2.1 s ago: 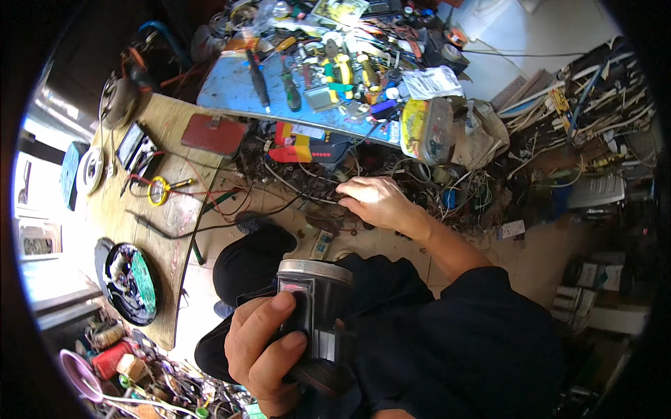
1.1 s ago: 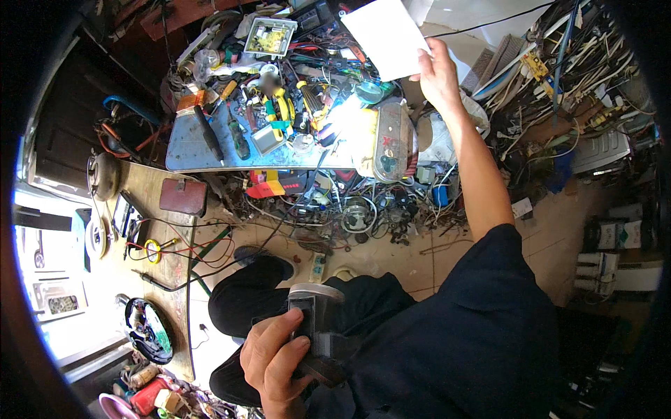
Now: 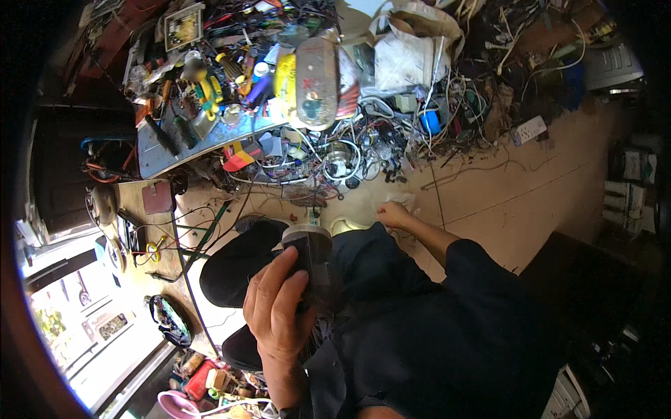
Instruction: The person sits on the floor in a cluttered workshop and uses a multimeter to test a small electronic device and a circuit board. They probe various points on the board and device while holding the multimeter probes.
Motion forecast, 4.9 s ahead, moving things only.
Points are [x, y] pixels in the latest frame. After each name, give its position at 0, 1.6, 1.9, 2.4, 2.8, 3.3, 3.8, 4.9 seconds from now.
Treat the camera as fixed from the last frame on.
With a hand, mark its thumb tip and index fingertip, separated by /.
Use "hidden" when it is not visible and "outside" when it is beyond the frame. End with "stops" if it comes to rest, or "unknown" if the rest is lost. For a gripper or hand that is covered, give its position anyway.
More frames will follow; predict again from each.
black headlamp with striped strap: [311, 264] [309, 273] [281, 280] [204, 297] [158, 308] [173, 328] [173, 350] [173, 345]
white paper sheet: [401, 201] [388, 213] hidden hidden hidden hidden hidden hidden
white and blue lighter: hidden hidden hidden hidden [189, 248] [174, 283] hidden hidden
left hand: [315, 285]/[298, 271] [319, 294]/[306, 287] [286, 301]/[272, 296] [227, 316]/[197, 308] [178, 313]/[157, 318] [184, 327]/[171, 336] [178, 342]/[166, 355] [180, 338]/[165, 351]
right hand: [376, 216]/[380, 217] [375, 207]/[375, 203] [319, 196]/[316, 190] [295, 108]/[280, 97] [194, 253]/[186, 242] [185, 290]/[179, 289] [188, 289]/[186, 296] [192, 290]/[190, 289]

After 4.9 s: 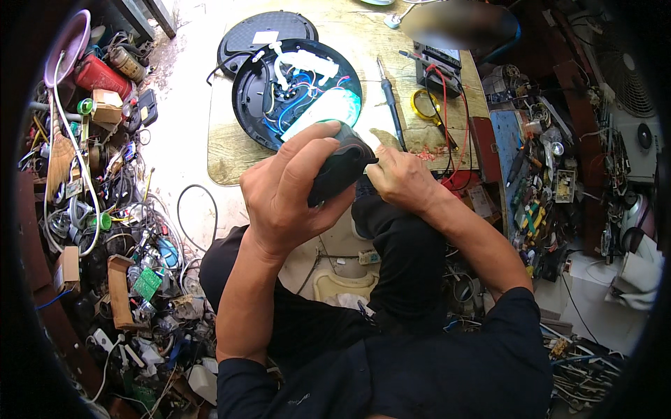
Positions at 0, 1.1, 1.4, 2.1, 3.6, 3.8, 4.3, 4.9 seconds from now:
black headlamp with striped strap: [340, 161] [342, 161] [342, 162] [345, 157] [409, 245] [402, 250] [389, 252] [272, 216]
white and blue lighter: hidden [367, 151] [408, 108] [393, 82] stops
black soldering iron: [388, 93] [388, 93] [388, 93] [389, 96] [407, 181] [398, 182] [395, 206] [464, 100]
left hand: [343, 173]/[331, 137] [348, 174]/[337, 141] [349, 176]/[338, 142] [353, 174]/[339, 140] [405, 269]/[427, 214] [406, 266]/[426, 198] [382, 278]/[400, 196] [295, 260]/[232, 157]
right hand: [378, 171]/[382, 169] [382, 172]/[372, 160] [422, 109]/[411, 100] [408, 117]/[414, 112] [433, 240]/[456, 232] [441, 263]/[456, 262] [447, 263]/[439, 194] [477, 113]/[477, 104]

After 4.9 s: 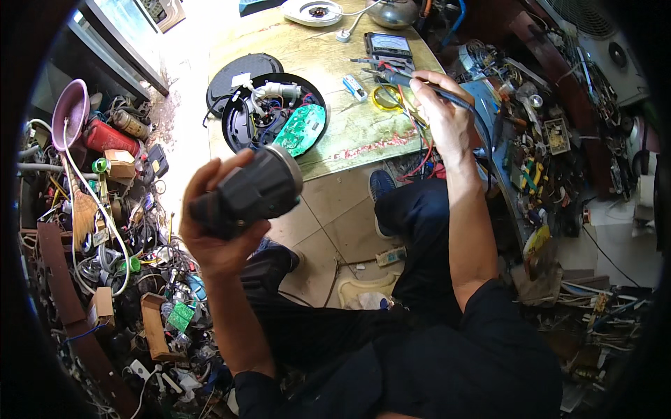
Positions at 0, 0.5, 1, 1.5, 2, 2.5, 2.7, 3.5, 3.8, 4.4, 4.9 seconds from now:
black headlamp with striped strap: [250, 193] [259, 139] [275, 137] [280, 133] [285, 124] [290, 125] [289, 127] [281, 142] [284, 148] [288, 152] [349, 162]
black soldering iron: [402, 80] [378, 84] [379, 84] [393, 83] [410, 81] [414, 72] [405, 76] [406, 72] [407, 80] [421, 61] [391, 72]
left hand: [271, 225]/[219, 158] [274, 161]/[234, 130] [287, 159]/[247, 126] [296, 157]/[258, 120] [303, 151]/[264, 112] [305, 152]/[269, 112] [303, 153]/[267, 113] [293, 167]/[258, 125] [294, 171]/[260, 130] [297, 176]/[267, 134] [353, 192]/[338, 142]
right hand: [415, 86]/[415, 79] [392, 82]/[396, 81] [392, 84]/[395, 81] [413, 82]/[411, 80] [435, 83]/[433, 80] [447, 86]/[442, 75] [437, 89]/[434, 78] [437, 66]/[432, 74] [431, 73]/[429, 75] [445, 66]/[438, 72] [404, 78]/[409, 80]

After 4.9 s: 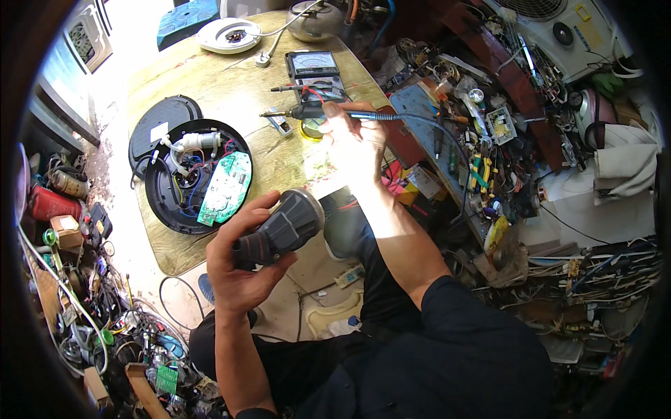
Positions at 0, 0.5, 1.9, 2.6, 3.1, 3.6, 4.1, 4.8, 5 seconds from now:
black headlamp with striped strap: [281, 228] [295, 226] [194, 237] [181, 236] [200, 235] [205, 235] [208, 234] [207, 230] [207, 228]
black soldering iron: [311, 111] [298, 122] [310, 126] [316, 125] [327, 123] [319, 115] [319, 116] [326, 114] [342, 110]
left hand: [293, 258]/[264, 212] [307, 255]/[279, 205] [213, 259]/[165, 221] [202, 265]/[151, 222] [225, 274]/[173, 221] [227, 274]/[179, 221] [229, 268]/[182, 220] [226, 258]/[182, 216] [224, 257]/[179, 217]
right hand: [329, 110]/[334, 110] [308, 126]/[318, 119] [317, 119]/[327, 120] [318, 122]/[326, 120] [326, 118]/[330, 114] [315, 108]/[320, 108] [318, 109]/[324, 111] [338, 105]/[340, 107] [358, 99]/[358, 101]

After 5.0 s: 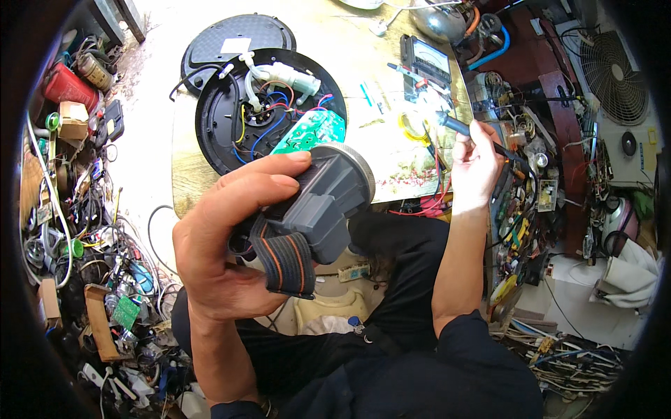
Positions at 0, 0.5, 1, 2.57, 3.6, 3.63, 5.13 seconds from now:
black headlamp with striped strap: [318, 209] [287, 206] [254, 191] [248, 146] [250, 150] [250, 150] [253, 154]
black soldering iron: [455, 125] [451, 120] [410, 147] [413, 142] [408, 151] [406, 152] [385, 151]
left hand: [320, 252]/[283, 178] [286, 243]/[259, 174] [259, 223]/[230, 157] [261, 176]/[208, 103] [264, 181]/[211, 105] [264, 181]/[211, 105] [271, 193]/[212, 114]
right hand: [476, 123]/[473, 124] [479, 125]/[474, 124] [442, 152]/[439, 141] [447, 150]/[444, 137] [436, 153]/[440, 145] [433, 154]/[437, 145] [408, 146]/[412, 147]

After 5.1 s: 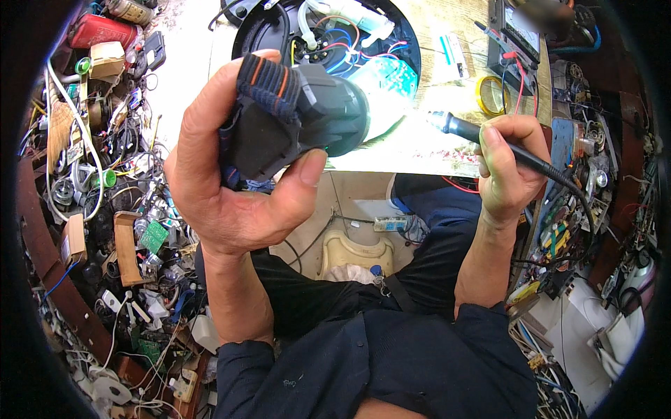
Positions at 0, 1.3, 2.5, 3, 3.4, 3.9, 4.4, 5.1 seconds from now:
black headlamp with striped strap: [296, 115] [297, 117] [290, 119] [287, 106] [296, 105] [299, 89] stops
black soldering iron: [460, 127] [467, 127] [503, 120] [497, 117] [484, 111] [467, 102] [458, 98] [461, 100]
left hand: [314, 164]/[241, 61] [316, 164]/[246, 62] [312, 154]/[235, 71] [309, 142]/[245, 71] [315, 139]/[254, 68] [324, 125]/[258, 58] [322, 120]/[251, 56] [322, 120]/[249, 53]
right hand: [487, 130]/[491, 132] [494, 130]/[498, 131] [539, 132]/[536, 129] [534, 132]/[530, 124] [514, 124]/[520, 120] [496, 116]/[501, 110] [481, 111]/[489, 108] [485, 110]/[491, 110]

